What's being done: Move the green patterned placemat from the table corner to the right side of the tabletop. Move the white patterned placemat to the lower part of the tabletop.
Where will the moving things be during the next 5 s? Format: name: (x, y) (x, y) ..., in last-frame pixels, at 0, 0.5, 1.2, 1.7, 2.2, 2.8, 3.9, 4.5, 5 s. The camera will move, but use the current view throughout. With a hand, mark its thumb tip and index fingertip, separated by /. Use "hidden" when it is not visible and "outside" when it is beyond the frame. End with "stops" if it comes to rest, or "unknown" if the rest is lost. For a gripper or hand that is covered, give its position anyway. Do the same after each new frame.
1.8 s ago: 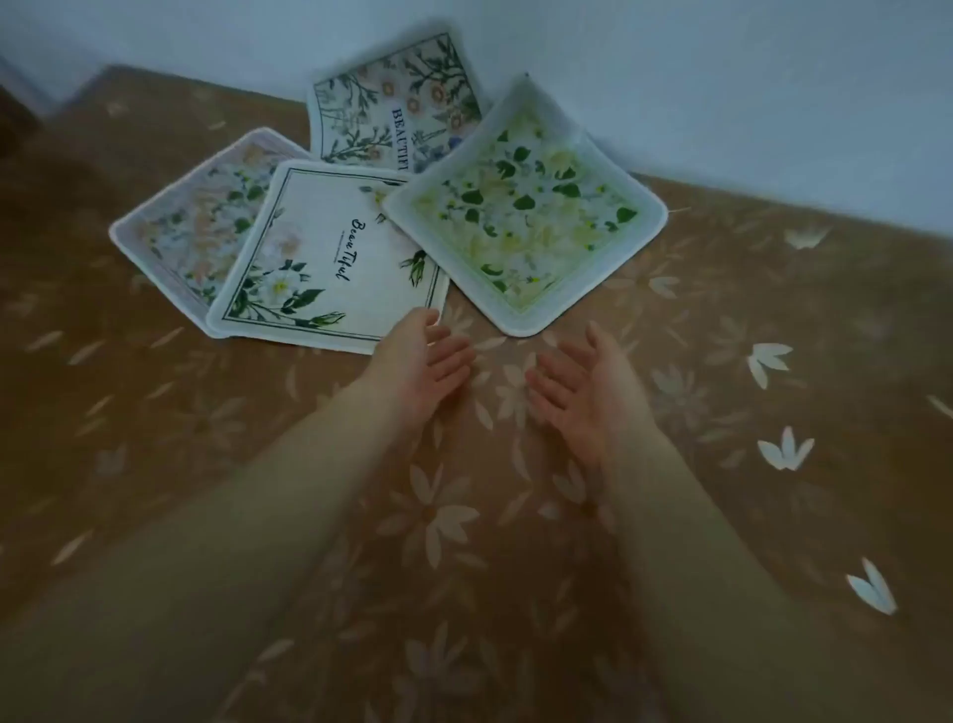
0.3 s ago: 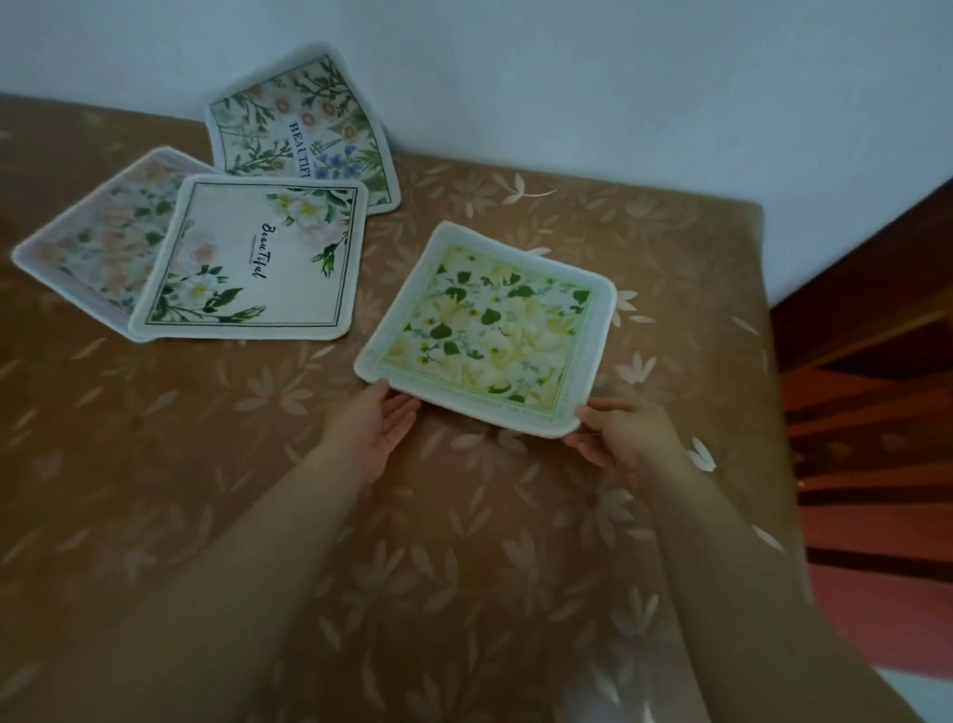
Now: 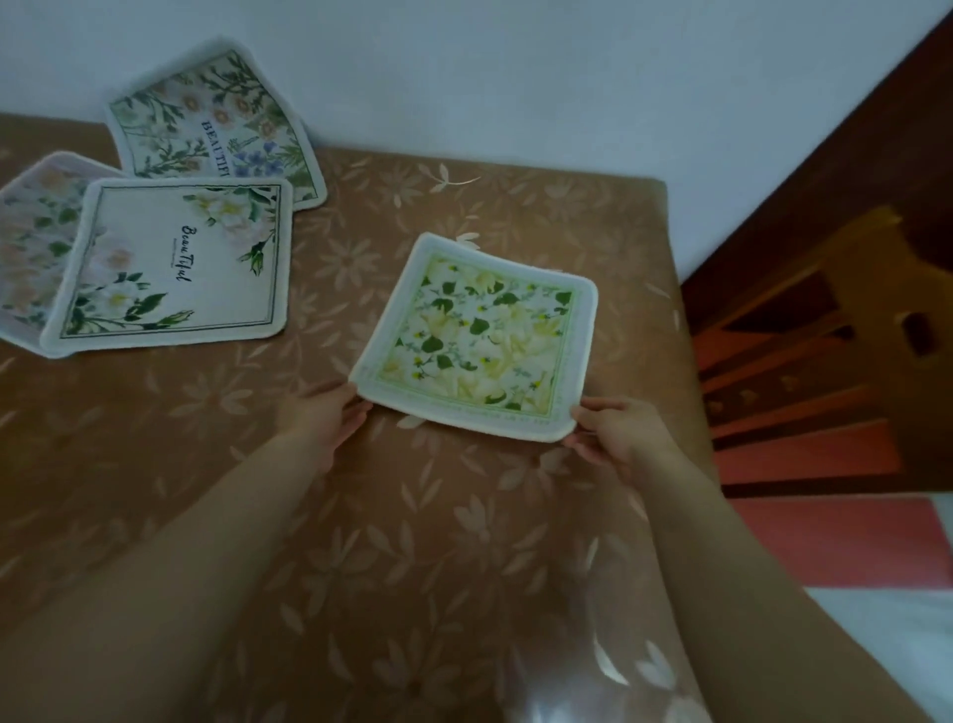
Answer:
green and yellow floral placemat: (479, 335) (551, 370) (563, 377) (562, 388) (564, 387) (556, 379) stops
left hand: (355, 385)/(349, 382) (433, 431)/(436, 423) (440, 375)/(457, 400) (441, 383)/(473, 413) (452, 390)/(477, 421) (496, 334)/(539, 369) unknown
right hand: (572, 411)/(576, 405) (656, 442)/(652, 433) (707, 400)/(681, 406) (703, 413)/(675, 425) (714, 418)/(685, 427) (798, 347)/(763, 352) unknown

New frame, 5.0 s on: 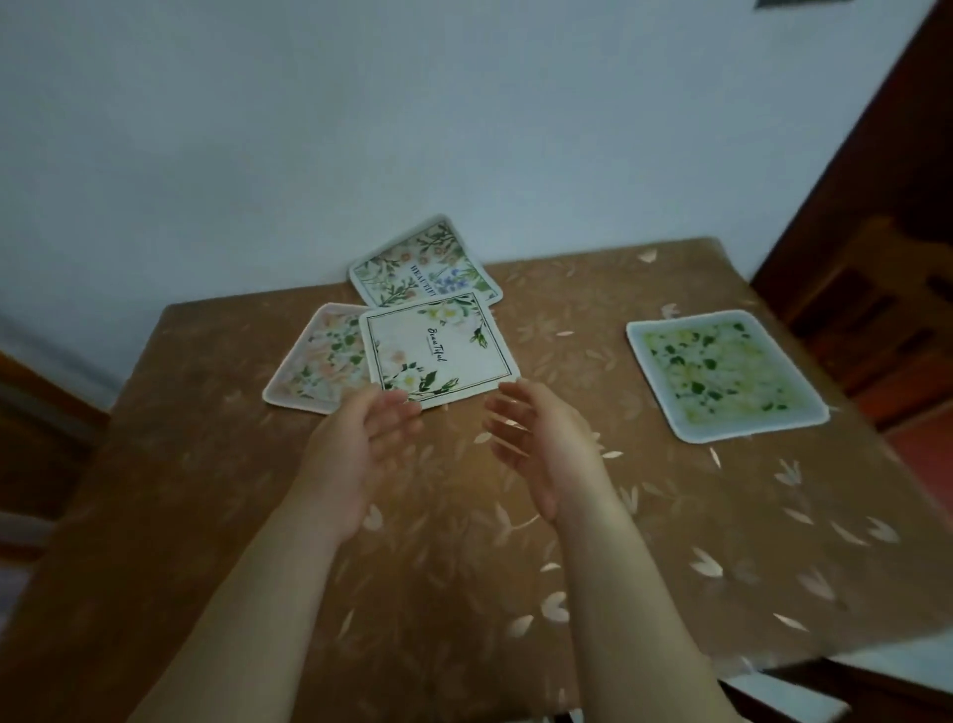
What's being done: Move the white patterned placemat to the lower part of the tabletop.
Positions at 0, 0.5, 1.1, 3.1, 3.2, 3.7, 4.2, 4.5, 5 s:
white floral placemat with script lettering: (438, 349) (438, 349) (440, 344) (595, 509) (611, 519) (625, 527) (639, 536) (650, 532) (645, 541)
left hand: (378, 389)/(407, 398) (328, 395)/(346, 408) (343, 355)/(358, 364) (497, 484)/(517, 512) (514, 500)/(535, 532) unknown
right hand: (516, 386)/(497, 394) (439, 393)/(429, 403) (448, 384)/(438, 391) (687, 474)/(679, 492) (696, 473)/(698, 488) unknown

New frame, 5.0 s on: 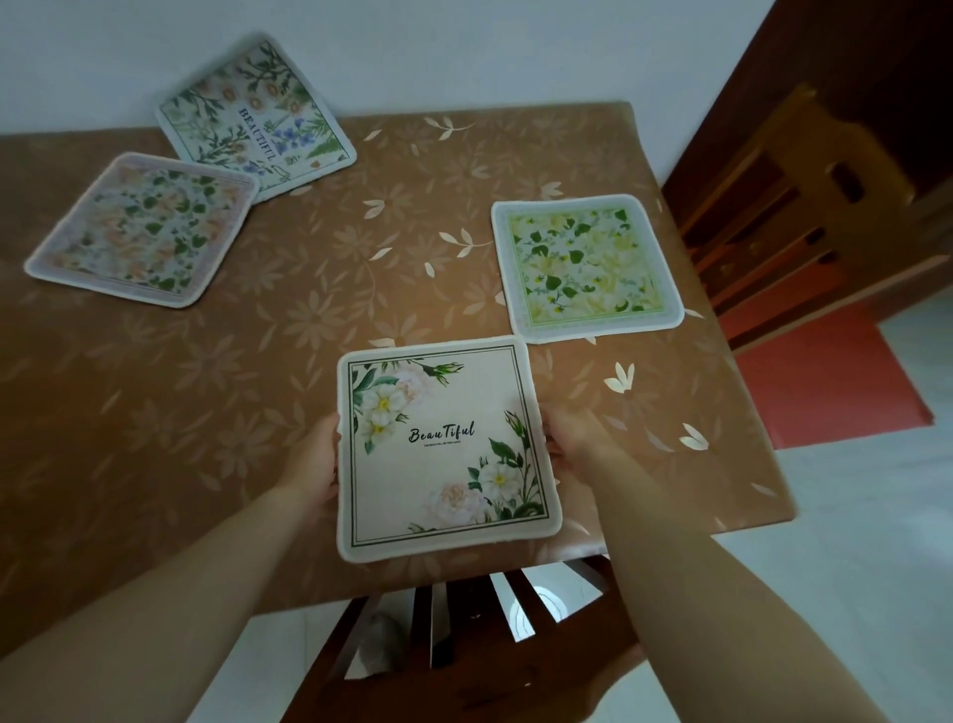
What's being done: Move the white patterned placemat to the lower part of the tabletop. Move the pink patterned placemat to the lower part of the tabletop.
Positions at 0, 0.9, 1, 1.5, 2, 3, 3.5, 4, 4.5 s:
green and yellow floral placemat: (584, 265) (562, 277) (560, 279) (583, 271) (594, 255) stops
white floral placemat with script lettering: (444, 443) (468, 441) stops
left hand: (340, 416)/(365, 436) (518, 260)/(537, 284) (523, 248)/(543, 280) (562, 225)/(572, 259) (446, 291)/(461, 318) (346, 428)/(373, 447) (343, 424)/(368, 445) (229, 433)/(265, 463) outside
right hand: (539, 409)/(528, 425) (709, 285)/(691, 294) (706, 273)/(692, 278) (710, 256)/(689, 272) (628, 293)/(615, 307) (557, 418)/(555, 435) (564, 395)/(555, 410) (426, 386)/(413, 404) (55, 454)/(44, 469)

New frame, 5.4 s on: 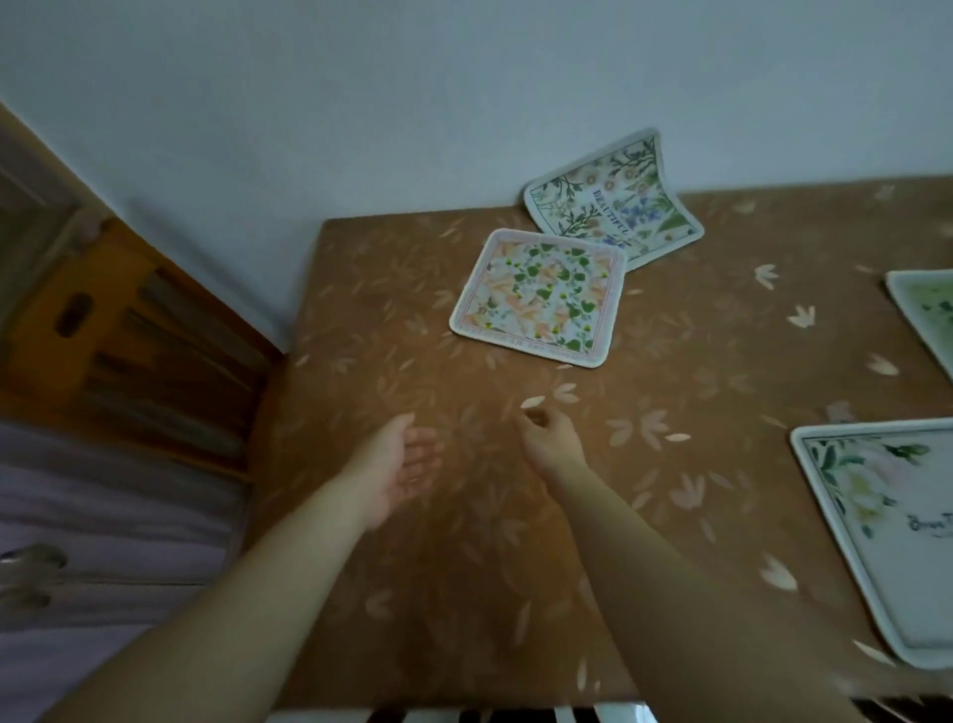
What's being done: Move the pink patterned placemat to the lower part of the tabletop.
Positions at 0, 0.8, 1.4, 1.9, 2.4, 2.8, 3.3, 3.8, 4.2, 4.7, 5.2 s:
pink floral placemat: (539, 295) (541, 291) (525, 318) (518, 401) (524, 454) (519, 459) (502, 512) (502, 536) (501, 570) stops
left hand: (413, 417)/(443, 438) (491, 323)/(498, 332) (486, 372)/(488, 372) (486, 490)/(480, 471) (434, 493)/(433, 518) (416, 484)/(429, 487) (386, 520)/(397, 534) (389, 533)/(406, 566) (401, 554)/(407, 583) (402, 547)/(415, 577) (399, 547)/(416, 578)
right hand: (516, 414)/(510, 420) (516, 446)/(573, 399) (515, 445)/(572, 399) (638, 478)/(629, 500) (643, 516)/(625, 528) (623, 503)/(610, 512) (616, 545)/(601, 570) (616, 549)/(601, 577) (619, 572)/(610, 603) (628, 568)/(616, 595) (623, 560)/(613, 591)

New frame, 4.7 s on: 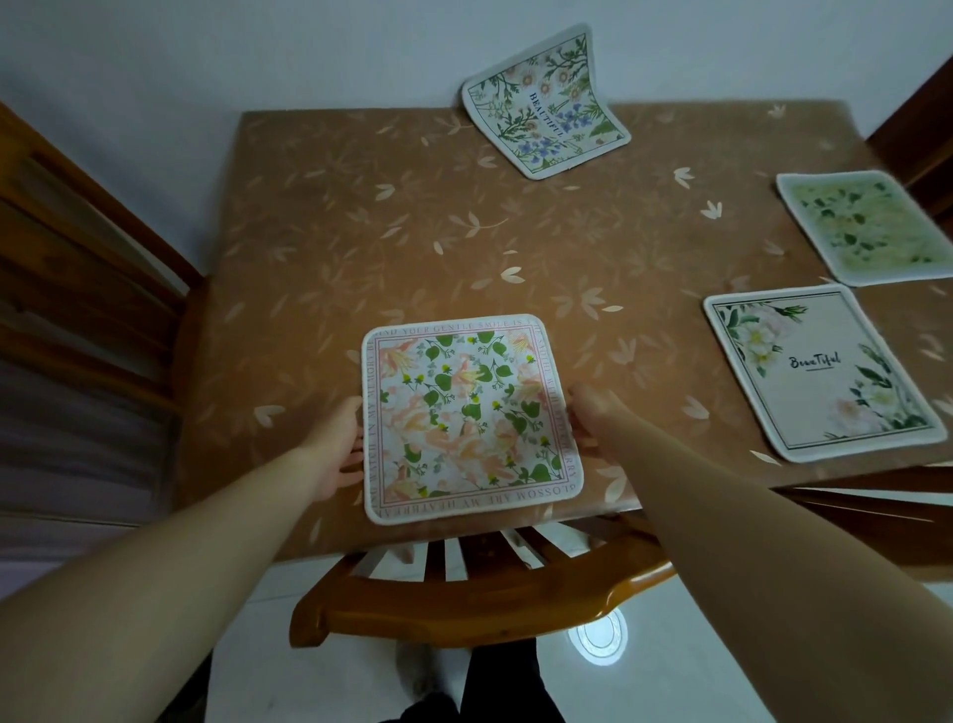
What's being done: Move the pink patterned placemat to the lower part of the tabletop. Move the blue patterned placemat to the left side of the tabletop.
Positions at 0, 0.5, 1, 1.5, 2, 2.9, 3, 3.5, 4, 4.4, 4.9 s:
pink floral placemat: (468, 416) (468, 413) (471, 413) (471, 414) (446, 405) stops
left hand: (365, 398)/(380, 426) (362, 399)/(380, 429) (369, 397)/(385, 429) (369, 402)/(386, 429) (343, 348)/(367, 383) unknown
right hand: (577, 398)/(569, 416) (572, 392)/(566, 412) (577, 390)/(569, 411) (578, 394)/(568, 416) (563, 355)/(550, 384) outside outside unknown

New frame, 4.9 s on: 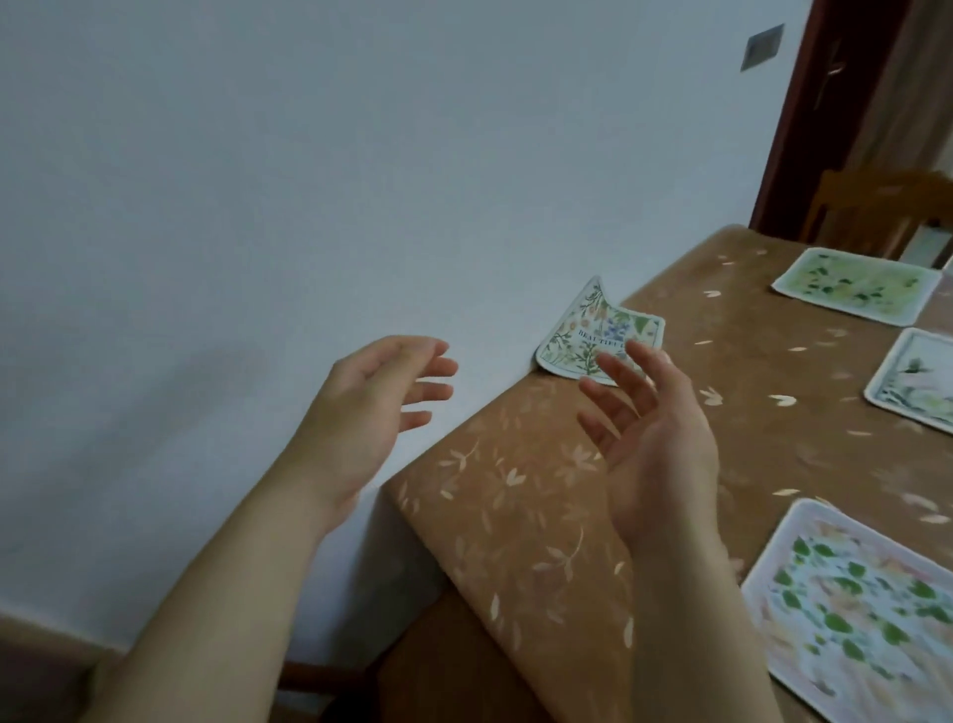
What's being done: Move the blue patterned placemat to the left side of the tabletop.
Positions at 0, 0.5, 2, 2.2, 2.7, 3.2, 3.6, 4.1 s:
blue wildflower placemat printed BEAUTIFUL: (599, 335) (599, 335) (605, 356) (595, 405) (559, 503) (558, 502) (560, 524) (580, 569)
left hand: (422, 342)/(451, 351) (585, 298)/(590, 309) (548, 354)/(544, 354) (527, 409)/(521, 409) (471, 512)/(464, 510) (489, 448)/(497, 472) (495, 454)/(503, 485) (522, 478)/(520, 515)
right hand: (651, 362)/(623, 345) (684, 304)/(668, 295) (654, 387)/(661, 383) (673, 416)/(667, 418) (658, 511)/(650, 515) (636, 519)/(621, 528) (637, 552)/(619, 569) (663, 614)/(647, 639)

